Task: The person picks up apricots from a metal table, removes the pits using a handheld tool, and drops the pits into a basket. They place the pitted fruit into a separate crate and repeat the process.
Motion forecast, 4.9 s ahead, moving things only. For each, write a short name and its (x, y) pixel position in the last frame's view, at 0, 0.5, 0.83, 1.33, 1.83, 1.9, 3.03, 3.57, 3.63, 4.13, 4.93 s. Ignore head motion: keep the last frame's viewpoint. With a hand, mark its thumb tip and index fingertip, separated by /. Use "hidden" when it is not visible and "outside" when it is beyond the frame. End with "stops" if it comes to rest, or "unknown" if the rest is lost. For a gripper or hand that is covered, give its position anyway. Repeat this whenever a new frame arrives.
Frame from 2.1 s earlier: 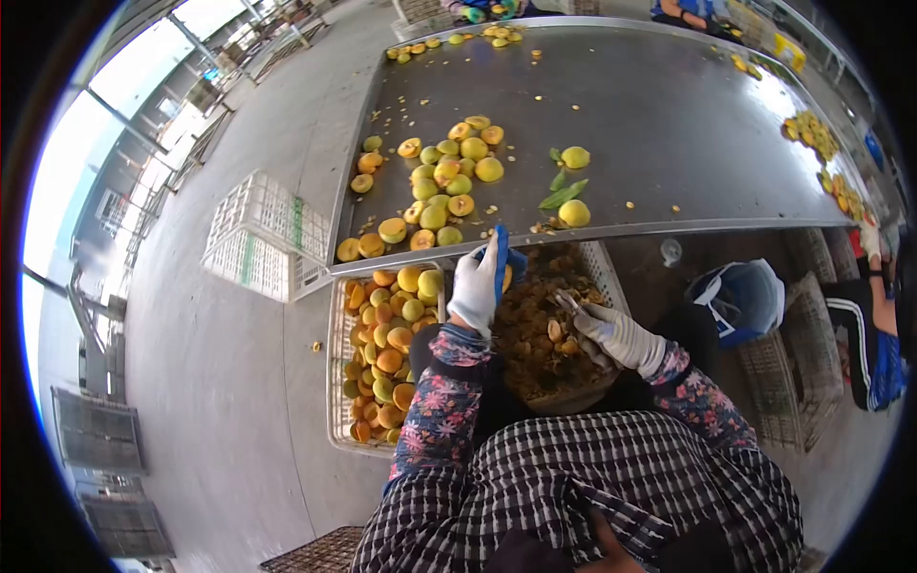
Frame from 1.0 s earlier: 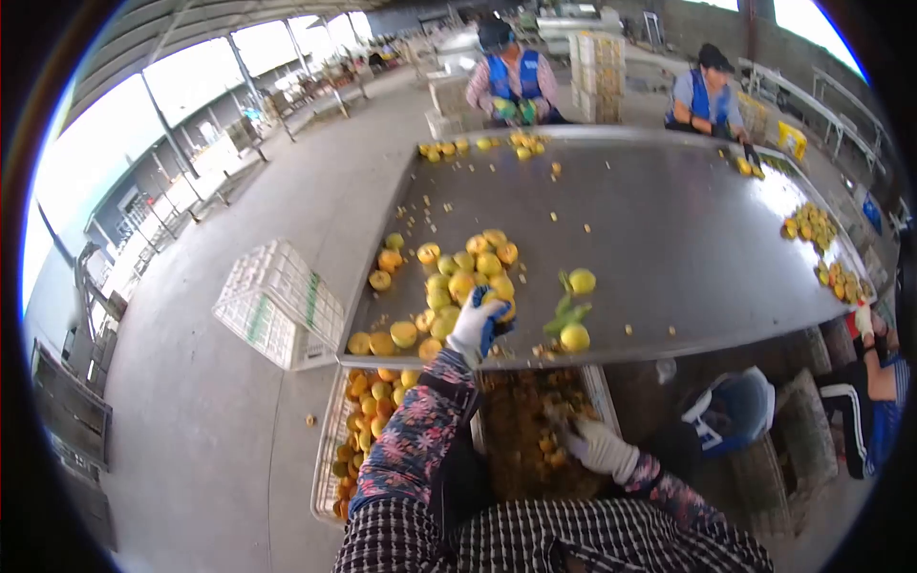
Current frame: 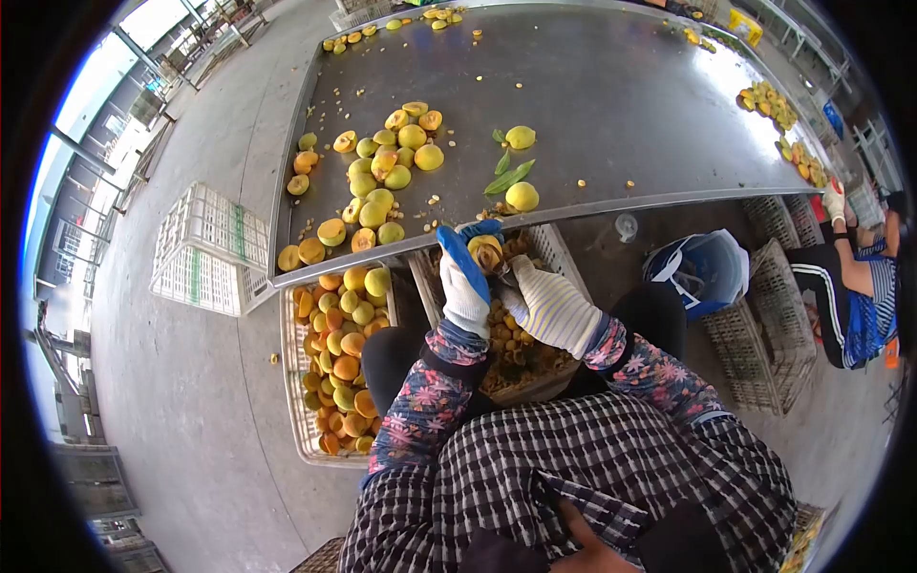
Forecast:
metal pitting tool: (502, 275) (501, 284) (510, 283) (485, 289) (492, 287) (493, 286) (539, 301) (590, 173) (599, 164) (614, 155) (610, 158)
yellow apricot half: (484, 254) (488, 262) (494, 262) (493, 272) (500, 270) (499, 269) (449, 263) hidden hidden hidden hidden
green leaves: (509, 175) (509, 175) (509, 175) (509, 175) (509, 175) (509, 175) (509, 175) (509, 175) (509, 175) (509, 175) (549, 243)
left hand: (438, 231)/(495, 229) (444, 235)/(498, 243) (455, 230)/(505, 249) (452, 225)/(491, 245) (459, 224)/(495, 249) (459, 224)/(494, 246) (420, 218)/(456, 240) (330, 296)/(317, 294) (338, 266)/(329, 264) (519, 150)/(505, 126) (528, 217)/(515, 220)
right hand: (504, 295)/(510, 270) (502, 306)/(505, 287) (509, 302)/(509, 287) (492, 310)/(484, 300) (499, 304)/(494, 289) (496, 312)/(491, 298) (539, 313)/(539, 290) (592, 193)/(597, 188) (595, 181)/(597, 179) (604, 175)/(609, 164) (601, 176)/(605, 167)

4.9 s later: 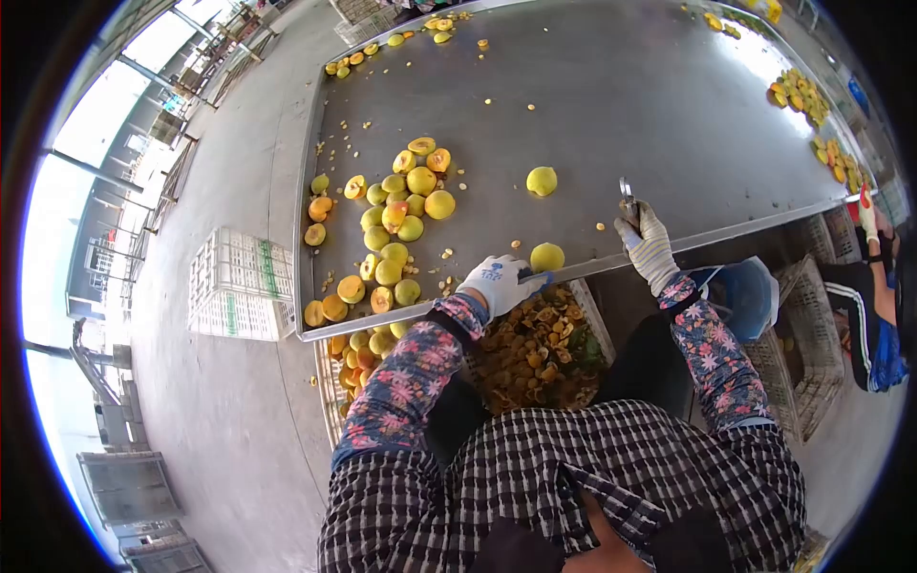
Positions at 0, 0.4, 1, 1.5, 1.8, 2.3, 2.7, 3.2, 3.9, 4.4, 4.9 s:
metal pitting tool: (628, 201) (628, 202) (629, 203) (623, 214) (634, 218) (634, 220) (635, 220) (635, 223) (633, 224) (629, 217) (517, 299)
green leaves: (562, 298) hidden hidden hidden hidden hidden hidden hidden hidden (541, 366) (541, 366)
yellow-green apricot half: (542, 180) (542, 180) (542, 180) (542, 180) (542, 180) (542, 180) (542, 180) (542, 180) (542, 180) (563, 201) (465, 293)
orange apricot half: (319, 208) (319, 208) (319, 208) (319, 208) (317, 212) (359, 229) hidden hidden hidden hidden hidden
yellow-orange apricot half: (315, 233) (315, 233) (315, 233) (315, 233) (329, 236) (353, 241) hidden hidden hidden hidden hidden
orange apricot half with pit: (438, 160) (438, 160) (438, 160) (438, 160) (438, 160) (438, 160) (438, 160) (438, 160) (524, 226) (542, 241) (542, 241)
yellow apricot half with pit: (421, 146) (421, 146) (421, 146) (421, 146) (421, 146) (421, 146) (421, 146) (421, 146) (532, 199) (531, 207) (529, 217)
left hand: (539, 275)/(528, 273) (550, 303)/(536, 303) (520, 284)/(520, 269) (404, 252)/(404, 240) (328, 219)/(307, 208) (355, 229)/(352, 218) (333, 184)/(319, 177) (394, 158)/(388, 144) (504, 193)/(507, 188) (569, 215)/(562, 183) (413, 285)/(455, 256)
right hand: (617, 222)/(622, 210) (618, 224)/(622, 208) (614, 233)/(621, 218) (613, 232)/(618, 221) (623, 235)/(627, 223) (624, 236)/(627, 225) (625, 238)/(628, 226) (623, 240)/(627, 229) (619, 245)/(623, 228) (621, 240)/(626, 220) (525, 317)/(523, 301)

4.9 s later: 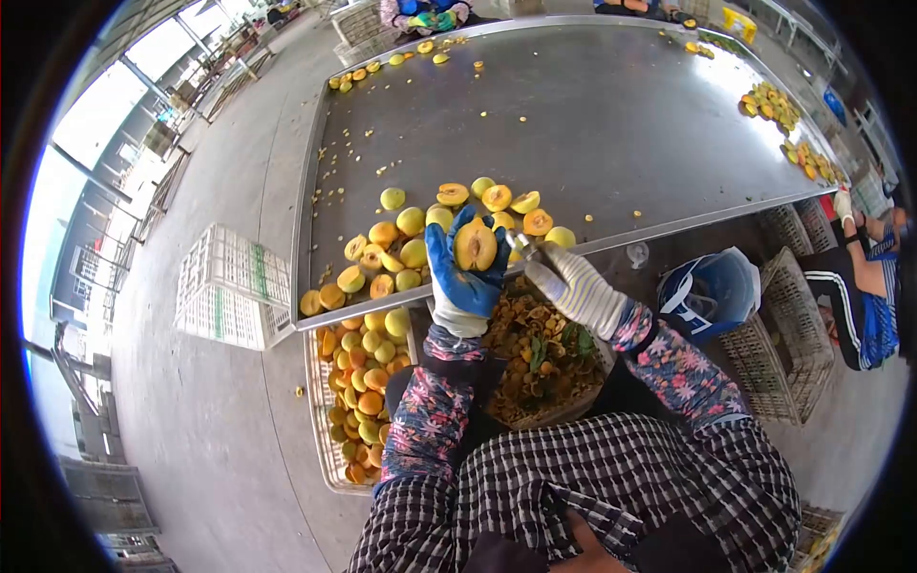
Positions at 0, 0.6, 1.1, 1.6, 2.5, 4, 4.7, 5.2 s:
metal pitting tool: (524, 251) (511, 263) (526, 255) (511, 279) (520, 283) (516, 304) (515, 313) (513, 322)
yellow-green apricot half: (476, 245) (493, 256) (508, 265) (490, 271) (500, 272) (505, 290) (507, 293) (456, 289)
left hand: (430, 229)/(467, 211) (461, 250)/(482, 220) (504, 255)/(516, 230) (464, 258)/(486, 231) (490, 255)/(501, 243) (494, 257)/(514, 264) (479, 255)/(510, 267) (446, 266)/(447, 259)
right hand: (533, 267)/(530, 254) (518, 289)/(516, 260) (520, 278)/(522, 263) (517, 301)/(523, 274) (522, 307)/(522, 299) (517, 319)/(520, 315) (513, 322)/(509, 313) (526, 339)/(523, 347)

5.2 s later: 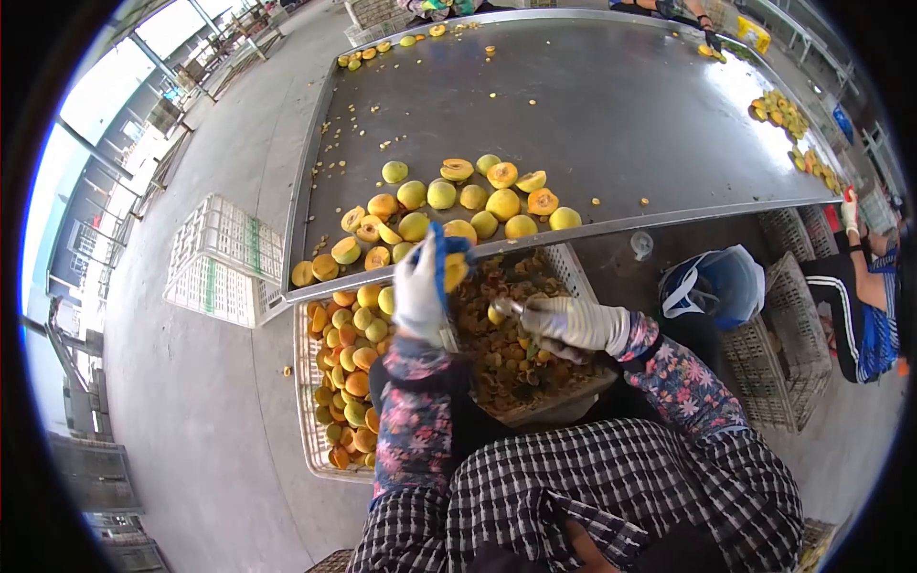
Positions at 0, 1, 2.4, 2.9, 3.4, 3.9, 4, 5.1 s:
metal pitting tool: (513, 309) (513, 309) (513, 286) (510, 284) (511, 294) (512, 278) (511, 281) (502, 287)
large orange-yellow apricot half: (460, 233) (431, 214) (493, 275) (493, 268) (495, 287) (488, 259) stops
left hand: (444, 245)/(446, 238) (424, 196)/(431, 191) (470, 248)/(498, 245) (480, 255)/(494, 235) (476, 256)/(499, 257) (454, 243)/(464, 214) (447, 240)/(469, 219) (463, 241)/(482, 229)
right hand: (527, 328)/(522, 336) (526, 328)/(529, 307) (522, 303)/(526, 284) (514, 310)/(520, 282) (519, 313)/(526, 291) (512, 303)/(511, 284) (513, 306)/(514, 290) (505, 310)/(500, 287)

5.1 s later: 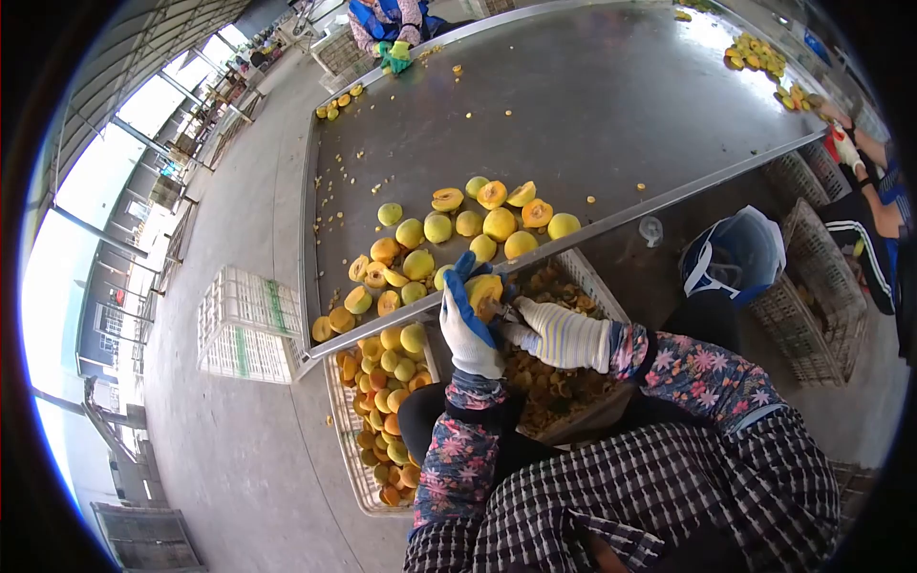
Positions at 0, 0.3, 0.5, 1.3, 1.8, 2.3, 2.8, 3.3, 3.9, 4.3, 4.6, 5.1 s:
metal pitting tool: (503, 312) (505, 309) (505, 310) (500, 320) (536, 353) (532, 343) (512, 307) (501, 303) (503, 319) (502, 327) (501, 321) (509, 317)
green-skinned apricot half: (444, 276) (444, 276) (444, 276) (444, 276) (444, 276) (442, 266) (434, 272) (479, 296) (483, 310) (481, 314) (480, 312) (487, 314)
left hand: (452, 277)/(471, 259) (470, 280)/(469, 259) (484, 284)/(472, 259) (456, 272)/(487, 258) (327, 344)/(318, 332) (462, 266)/(434, 257) (402, 265)/(430, 247) (458, 293)/(471, 265) (450, 290)/(487, 281) (446, 290)/(478, 288) (443, 290)/(471, 287) (456, 289)/(484, 281)
right hand: (509, 335)/(502, 313) (507, 332)/(504, 326) (509, 332)/(505, 317) (505, 342)/(508, 329) (552, 367)/(536, 347) (552, 355)/(542, 332) (524, 332)/(523, 307) (510, 331)/(517, 306) (512, 341)/(511, 313) (510, 349)/(502, 321) (514, 340)/(504, 314) (521, 331)/(505, 305)

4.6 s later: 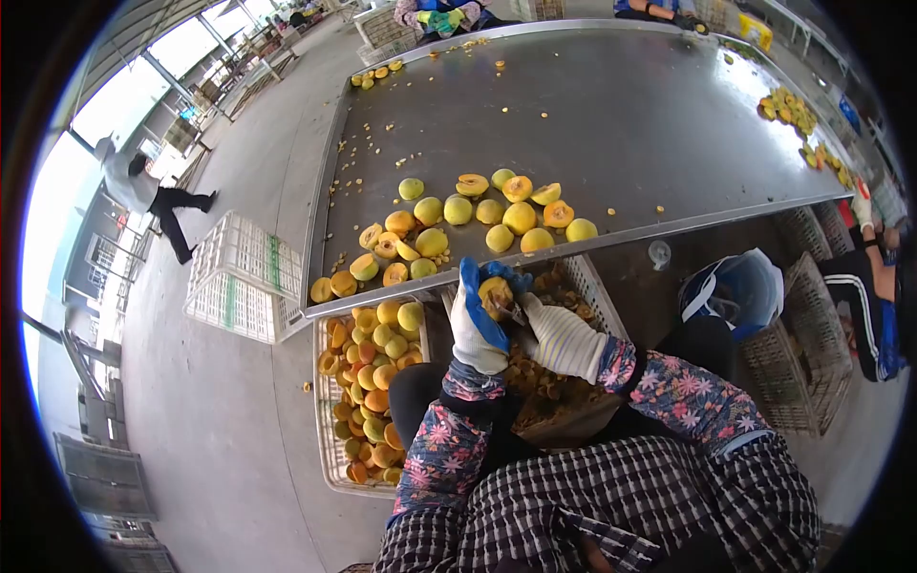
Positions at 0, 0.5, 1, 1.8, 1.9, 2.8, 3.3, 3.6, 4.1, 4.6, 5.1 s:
metal pitting tool: (512, 309) (521, 307) (521, 308) (517, 300) (517, 302) (524, 319) (520, 316) (528, 323) (535, 323) (527, 335) (543, 357)
green-skinned apricot half: (494, 297) (499, 300) (502, 299) (501, 287) (503, 288) (511, 303) (508, 301) (515, 306) (523, 304) (495, 300) hidden
left hand: (463, 267)/(491, 269) (475, 269)/(503, 267) (491, 277)/(507, 268) (464, 269)/(493, 265) (474, 271)/(498, 265) (489, 264)/(511, 279) (481, 263)/(510, 275) (497, 262)/(522, 279) (507, 261)/(525, 274) (463, 266)/(485, 272) (394, 283)/(383, 274)
right hand: (521, 330)/(516, 303) (531, 322)/(520, 294) (530, 331)/(526, 295) (517, 328)/(525, 304) (516, 327)/(524, 303) (527, 342)/(523, 323) (523, 342)/(518, 322) (529, 351)/(531, 349) (536, 345)/(543, 346) (539, 367)/(540, 360) (556, 375)/(559, 352)

